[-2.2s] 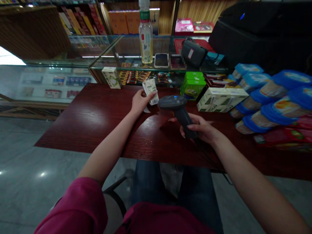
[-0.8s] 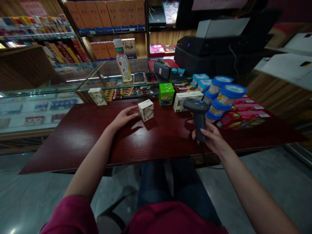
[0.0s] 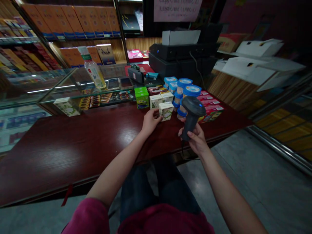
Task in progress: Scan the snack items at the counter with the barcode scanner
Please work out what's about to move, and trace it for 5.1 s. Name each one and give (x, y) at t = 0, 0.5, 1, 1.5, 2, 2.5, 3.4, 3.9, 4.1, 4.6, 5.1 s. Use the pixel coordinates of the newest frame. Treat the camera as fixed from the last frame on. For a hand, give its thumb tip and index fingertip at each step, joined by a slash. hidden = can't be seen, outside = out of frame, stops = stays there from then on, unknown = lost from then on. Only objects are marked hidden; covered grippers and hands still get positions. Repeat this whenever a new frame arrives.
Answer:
dark gray barcode scanner: (192, 115) (194, 115) (180, 115) (131, 111) (122, 110) (123, 109) (147, 120) (146, 119) (147, 118) (154, 112) (162, 108)
white and green drink carton: (166, 111) (171, 105) (168, 104) stops
white and green drink carton: (67, 107) (67, 107) (67, 107) (67, 107) (71, 108) (99, 108) (128, 107) (128, 108) (127, 108) (127, 109) (132, 111)
left hand: (162, 117)/(161, 110) (166, 111)/(163, 106) (153, 114)/(149, 109) (75, 108)/(57, 107) (81, 112)/(63, 107) (103, 114)/(93, 109) (129, 109)/(128, 106) (129, 110)/(128, 106) (129, 111)/(127, 105) (123, 113)/(124, 107) (130, 116)/(128, 111)
right hand: (186, 131)/(185, 120) (188, 132)/(185, 120) (177, 131)/(175, 118) (135, 122)/(131, 112) (126, 115)/(123, 112) (128, 115)/(124, 112) (152, 132)/(147, 123) (151, 130)/(146, 122) (152, 129)/(147, 121) (157, 123)/(153, 116) (163, 120)/(159, 112)

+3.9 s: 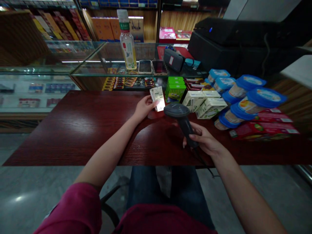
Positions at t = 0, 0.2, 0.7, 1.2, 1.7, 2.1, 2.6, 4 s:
dark gray barcode scanner: (182, 120) (183, 118) (195, 114) (209, 111) (235, 124) (232, 124) (224, 125) (160, 105)
white and green drink carton: (157, 99) (158, 100) (158, 101) (164, 105) (191, 113) (199, 110) stops
bright green snack box: (175, 92) (175, 92) (175, 92) (175, 92) (175, 92) (175, 92) (175, 92) (128, 92)
left hand: (158, 101)/(156, 96) (159, 103)/(156, 94) (152, 104)/(152, 97) (159, 109)/(157, 103) (182, 117)/(179, 110) (188, 113)/(187, 108) (172, 99)/(167, 98) (128, 93)/(118, 90)
right hand: (187, 136)/(179, 122) (189, 135)/(181, 122) (198, 129)/(190, 117) (209, 129)/(201, 114) (229, 144)/(224, 125) (227, 144)/(221, 125) (224, 146)/(214, 127) (160, 117)/(158, 111)

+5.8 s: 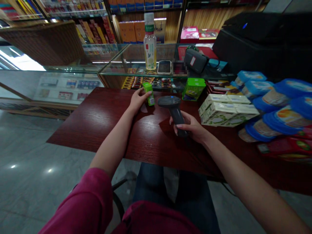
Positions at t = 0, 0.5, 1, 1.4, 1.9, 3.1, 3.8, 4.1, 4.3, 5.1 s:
dark gray barcode scanner: (175, 110) (174, 113) (174, 112) (175, 111) (174, 111) (202, 113) (182, 99) (183, 99) (185, 98) (182, 101)
bright green snack box: (149, 94) (147, 94) (117, 90) (119, 84) (117, 81) stops
bright green snack box: (194, 90) (194, 90) (194, 90) (194, 90) (194, 90) (191, 90) (158, 92) (156, 89) (153, 86) (152, 88)
left hand: (152, 92)/(148, 88) (148, 90)/(147, 92) (126, 95)/(112, 88) (124, 93)/(116, 87) (126, 88)/(118, 86) (184, 97)/(182, 93) (156, 94)/(154, 92) (152, 93)/(153, 90) (150, 91)/(151, 90) (150, 91)/(150, 90)
right hand: (175, 127)/(172, 117) (174, 130)/(170, 117) (175, 126)/(172, 119) (175, 124)/(171, 119) (175, 123)/(171, 119) (195, 127)/(197, 117) (184, 103)/(179, 103) (185, 105)/(180, 105) (188, 104)/(182, 107) (186, 107)/(183, 112)

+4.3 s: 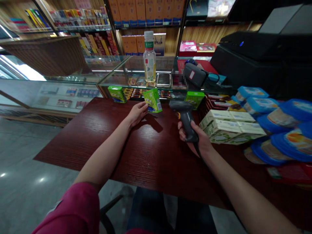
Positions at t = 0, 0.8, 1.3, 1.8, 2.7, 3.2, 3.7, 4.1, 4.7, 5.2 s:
dark gray barcode scanner: (185, 116) (182, 120) (181, 121) (179, 122) (181, 121) (189, 121) (246, 127) (241, 124) (178, 115) (174, 116)
bright green snack box: (152, 101) (151, 102) (137, 109) (126, 105) (115, 96) stops
bright green snack box: (195, 99) (195, 99) (195, 99) (195, 99) (195, 99) (195, 99) (195, 99) (195, 102) (146, 113) (147, 109)
left hand: (149, 106)/(150, 103) (148, 106)/(149, 104) (135, 113)/(131, 107) (130, 107)/(116, 97) (123, 103)/(110, 98) (140, 113)/(128, 100) (189, 109)/(180, 97) (188, 104)/(184, 98) (146, 113)/(141, 108) (154, 111)/(141, 100)
right hand: (189, 122)/(182, 124) (187, 126)/(183, 130) (184, 128)/(181, 128) (181, 128)/(179, 129) (183, 127)/(180, 128) (184, 133)/(185, 130) (223, 141)/(229, 137) (225, 136)/(228, 133) (174, 126)/(176, 125) (170, 125)/(172, 124)

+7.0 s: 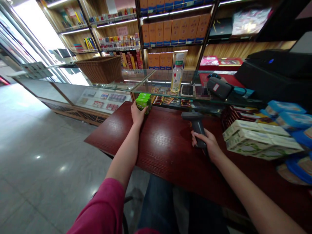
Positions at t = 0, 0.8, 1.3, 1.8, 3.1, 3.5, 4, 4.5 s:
dark gray barcode scanner: (196, 125) (288, 162) outside (225, 130) (198, 129) (196, 130) (204, 128) (203, 129)
white and green drink carton: (249, 143) (249, 143) (246, 142) (188, 117) (173, 114) (172, 113) (170, 113) (167, 112)
left hand: (147, 107)/(138, 100) (207, 132)/(210, 119) (236, 145)/(243, 135) (182, 118)/(183, 109) (177, 110)/(171, 107) (174, 105)/(169, 106) (167, 106)/(169, 105) (174, 113)/(163, 103)
right hand: (193, 132)/(194, 133) (260, 176)/(274, 166) (279, 179)/(293, 173) (218, 144)/(220, 140) (196, 143)/(197, 137) (195, 143)/(195, 136) (200, 138)/(201, 137) (200, 138)/(202, 137)

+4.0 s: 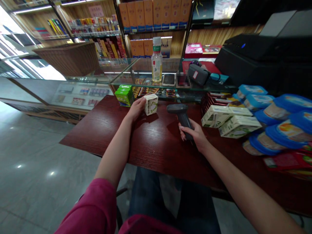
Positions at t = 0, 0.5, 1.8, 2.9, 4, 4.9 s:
dark gray barcode scanner: (182, 116) (181, 117) (201, 117) (230, 129) (191, 109) (179, 116)
white and green drink carton: (151, 104) (149, 103) (118, 101) stops
white and green drink carton: (216, 116) (216, 116) (216, 116) (189, 111) (162, 103) (157, 99)
left hand: (147, 97)/(150, 96) (156, 104)/(144, 94) (141, 104)/(126, 91) (184, 113)/(184, 107) (164, 106)/(161, 95) (159, 97)/(155, 96)
right hand: (178, 126)/(180, 125) (178, 125)/(181, 124) (196, 130)/(197, 126) (220, 141)/(222, 138) (187, 116)/(188, 116) (178, 124)/(178, 124)

